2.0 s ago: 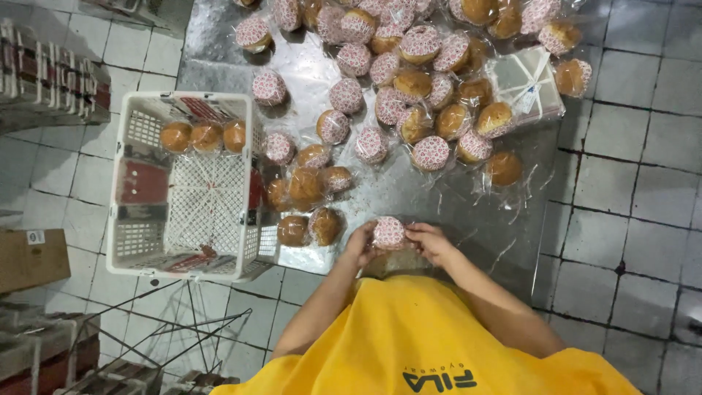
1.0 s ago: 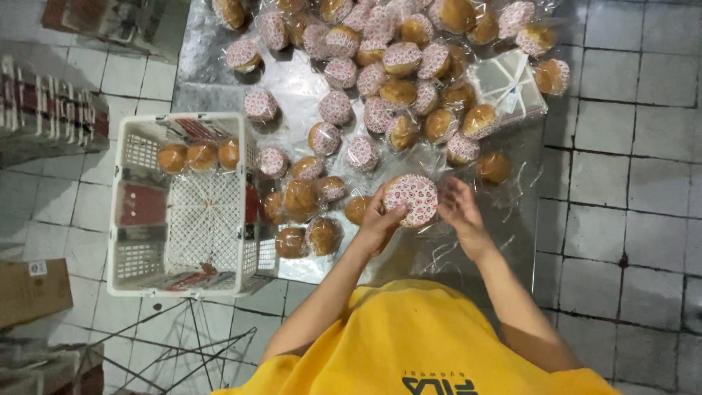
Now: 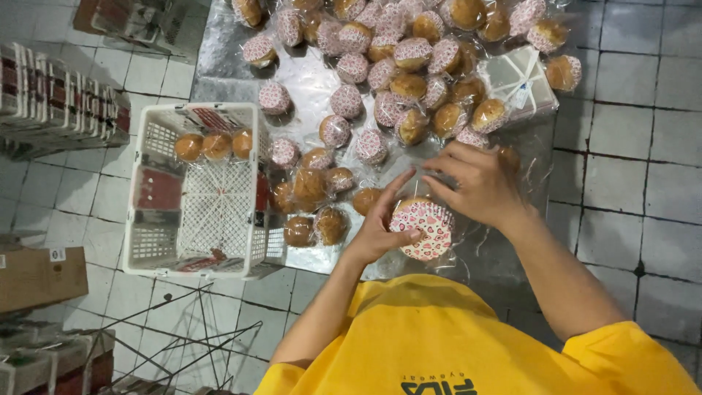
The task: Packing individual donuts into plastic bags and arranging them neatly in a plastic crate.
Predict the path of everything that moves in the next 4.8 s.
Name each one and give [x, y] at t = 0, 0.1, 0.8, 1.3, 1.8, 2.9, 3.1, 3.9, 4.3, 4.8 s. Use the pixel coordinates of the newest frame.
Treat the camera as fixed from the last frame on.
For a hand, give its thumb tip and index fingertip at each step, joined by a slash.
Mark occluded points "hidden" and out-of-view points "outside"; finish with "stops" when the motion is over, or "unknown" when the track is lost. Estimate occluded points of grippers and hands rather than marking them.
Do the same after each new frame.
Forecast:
bagged donut in pink patterned liner: [422, 228] [425, 228] [395, 229] [406, 193] [418, 229] [392, 209] [401, 191] hidden hidden [397, 198]
bagged donut in pink patterned liner: [472, 137] [472, 137] [472, 137] [472, 137] [472, 137] [472, 137] [472, 139] [423, 183] [408, 217] [421, 231]
left hand: [416, 235]/[403, 167] [425, 239]/[410, 166] [387, 228]/[398, 194] [417, 206]/[395, 173] [395, 184]/[399, 186] [395, 211]/[385, 199] [414, 229]/[410, 194] [433, 203]/[413, 170] [413, 224]/[404, 169] [428, 240]/[409, 164]
right hand: [424, 176]/[423, 171] [422, 172]/[420, 163] [576, 166]/[565, 163] [399, 218]/[418, 176] [428, 222]/[419, 206] [422, 215]/[423, 211] [453, 161]/[468, 147] [444, 190]/[449, 177] [453, 179]/[448, 176] [426, 158]/[427, 160]

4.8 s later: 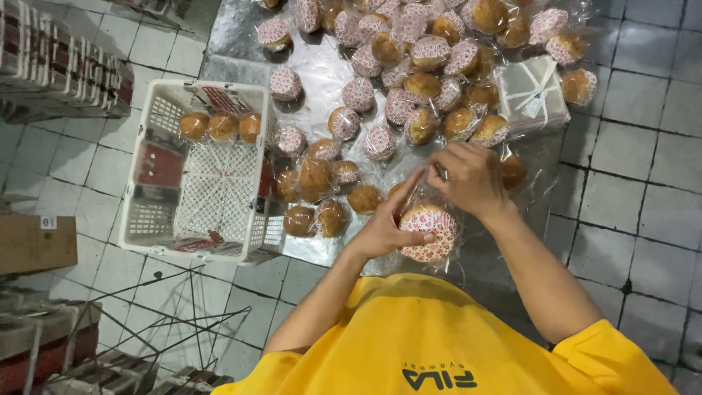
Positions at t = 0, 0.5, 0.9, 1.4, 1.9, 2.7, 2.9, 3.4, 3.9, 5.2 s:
bagged donut in pink patterned liner: [428, 233] [407, 220] [462, 191] [455, 233] [415, 194] [407, 171] [418, 156] stops
bagged donut in pink patterned liner: [512, 171] [512, 171] [512, 171] [512, 171] [512, 171] [503, 170] [485, 181] [462, 215] [443, 214] [441, 234]
left hand: [433, 242]/[420, 165] [404, 209]/[408, 188] [461, 212]/[432, 169] [437, 190]/[438, 190] [387, 183]/[386, 183] [422, 204]/[414, 181] [436, 217]/[452, 180] [458, 220]/[454, 193] [440, 220]/[420, 186] [449, 240]/[439, 171]
right hand: [436, 160]/[437, 162] [475, 232]/[487, 225] [439, 207]/[458, 184] [468, 231]/[462, 206] [446, 180]/[451, 183] [482, 177]/[510, 156] [475, 189]/[492, 171] [534, 217]/[531, 210] [459, 214]/[457, 193] [443, 177]/[445, 173]

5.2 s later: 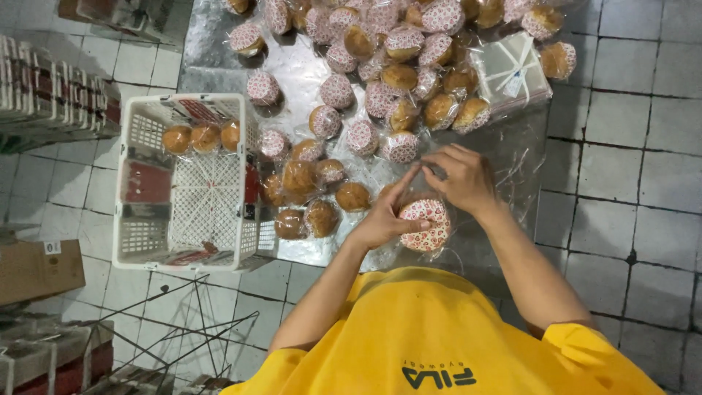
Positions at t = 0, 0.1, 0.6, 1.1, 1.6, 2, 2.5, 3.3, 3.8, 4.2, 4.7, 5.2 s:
bagged donut in pink patterned liner: [401, 146] [401, 146] [401, 146] [401, 146] [401, 146] [401, 146] [401, 146] [388, 153] [195, 179] [197, 169] stops
bagged donut in pink patterned liner: [423, 224] [426, 223] [432, 227] [386, 207] [397, 212] [393, 209] [377, 207] [189, 202] [182, 161] [172, 167] stops
bagged donut in pink patterned liner: [273, 144] [273, 144] [273, 144] [273, 144] [273, 144] [273, 144] [273, 144] [273, 144] [273, 144] [273, 144] [261, 117] [225, 166]
left hand: [431, 228]/[417, 160] [432, 225]/[416, 159] [435, 235]/[425, 166] [384, 202]/[377, 177] [387, 184]/[383, 168] [370, 178]/[370, 175] [359, 200]/[369, 205] [190, 211]/[177, 195] [200, 175]/[175, 156] [202, 188]/[197, 162] [221, 158]/[224, 144] [235, 177]/[213, 153]
right hand: [423, 166]/[424, 161] [422, 164]/[422, 159] [452, 152]/[453, 155] [493, 209]/[501, 203] [399, 214]/[396, 200] [417, 170]/[425, 171] [397, 215]/[399, 208] [417, 145]/[390, 139] [185, 181]/[200, 166] [235, 161]/[223, 159] [252, 137]/[267, 104] [287, 190]/[289, 156]

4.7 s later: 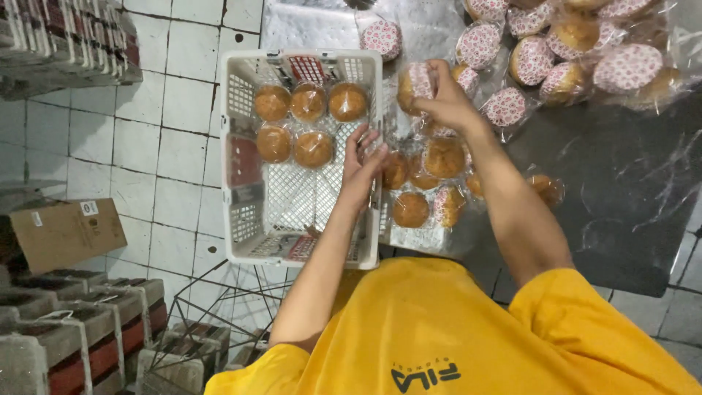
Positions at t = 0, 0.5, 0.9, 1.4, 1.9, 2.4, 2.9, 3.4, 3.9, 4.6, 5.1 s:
bagged donut in pink patterned liner: [416, 88] [347, 144] stops
bagged donut in pink patterned liner: [444, 157] [439, 157] [395, 181] [284, 189] [271, 178] stops
bagged donut in pink patterned liner: [422, 172] [422, 172] [427, 167] [435, 158] [306, 180] stops
bagged donut in pink patterned liner: [437, 125] [437, 125] [437, 125] [437, 125] [437, 125] [442, 126] [339, 202] [344, 189] [348, 180] stops
bagged donut in pink patterned liner: [394, 170] [394, 170] [394, 170] [394, 170] [394, 170] [394, 170] [394, 170] [394, 170] [393, 170] [305, 207] [275, 213]
bagged donut in pink patterned liner: [474, 149] [474, 149] [474, 149] [474, 149] [474, 149] [474, 149] [474, 149] [474, 149] [474, 149] [473, 142] [302, 220]
left hand: [382, 146]/[372, 124] [361, 159]/[334, 128] [385, 177]/[370, 145] [287, 181]/[284, 184] [291, 191]/[268, 198] [358, 197]/[342, 168] [337, 239]/[327, 191] [325, 222]/[329, 199] [297, 217]/[294, 196] [307, 211]/[291, 193] [278, 225]/[272, 214]
right hand: [404, 115]/[420, 68] [431, 178]/[437, 136] [424, 155]/[421, 144] [427, 171]/[439, 135] [307, 196]/[306, 167] [437, 135]/[437, 115] [339, 234]/[332, 175] [333, 189]/[333, 176] [389, 187]/[393, 150] [466, 161]/[465, 131] [313, 237]/[303, 204]

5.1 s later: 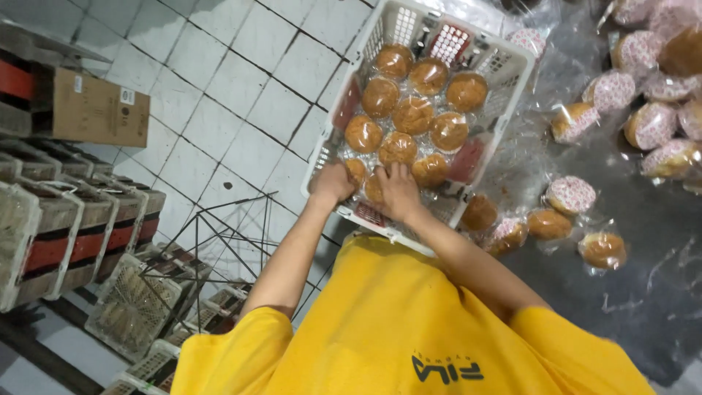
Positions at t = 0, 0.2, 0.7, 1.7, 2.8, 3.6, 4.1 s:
bagged donut in pink patterned liner: [548, 224] [548, 224] [548, 224] [548, 224] [536, 179] [440, 67] [440, 61]
bagged donut in pink patterned liner: [478, 213] [478, 213] [484, 206] hidden [418, 198] stops
bagged donut in pink patterned liner: [507, 235] [507, 235] hidden hidden [400, 119] [402, 51] [399, 46]
bagged donut in pink patterned liner: [570, 195] [570, 195] [570, 195] [570, 195] [570, 195] [570, 195] [508, 131]
left hand: [349, 185]/[343, 173] [359, 174]/[363, 163] [401, 194]/[401, 182] [444, 219]/[451, 200] [403, 116]/[379, 109] [410, 91]/[416, 63] [457, 115]/[460, 85]
right hand: [376, 210]/[381, 175] [367, 206]/[378, 176] [474, 219]/[490, 191] [483, 228]/[509, 211] [546, 169]/[547, 162] [437, 76]/[462, 70] [492, 143]/[509, 116]

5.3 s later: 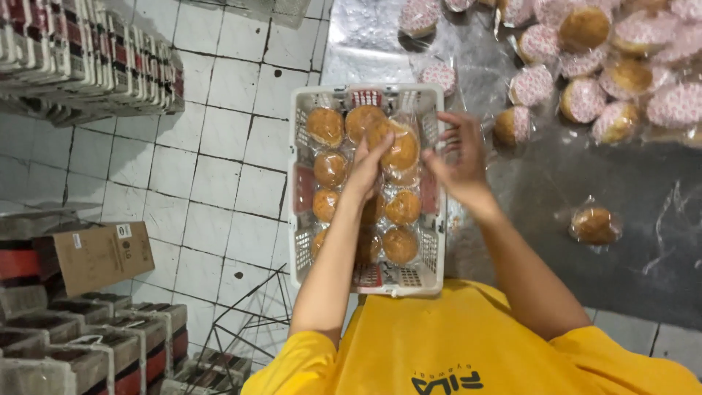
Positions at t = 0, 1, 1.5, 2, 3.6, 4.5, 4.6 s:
bagged donut in pink patterned liner: [593, 225] [556, 220] [521, 197] [339, 173] [371, 179] stops
bagged donut in pink patterned liner: [397, 148] [404, 128] stops
bagged donut in pink patterned liner: [675, 106] [675, 106] [690, 91] [535, 187] [680, 282] [602, 273] [576, 252]
left hand: [399, 136]/[382, 122] [564, 218]/[528, 190] [500, 198]/[478, 184] [340, 166]/[308, 152] outside/[688, 212] [617, 275]/[606, 214] [592, 253]/[573, 201]
right hand: [422, 154]/[439, 117] [560, 200]/[552, 200] [666, 111]/[696, 75] [572, 165]/[535, 166] [682, 209]/[701, 209] outside [634, 243]/[647, 226]

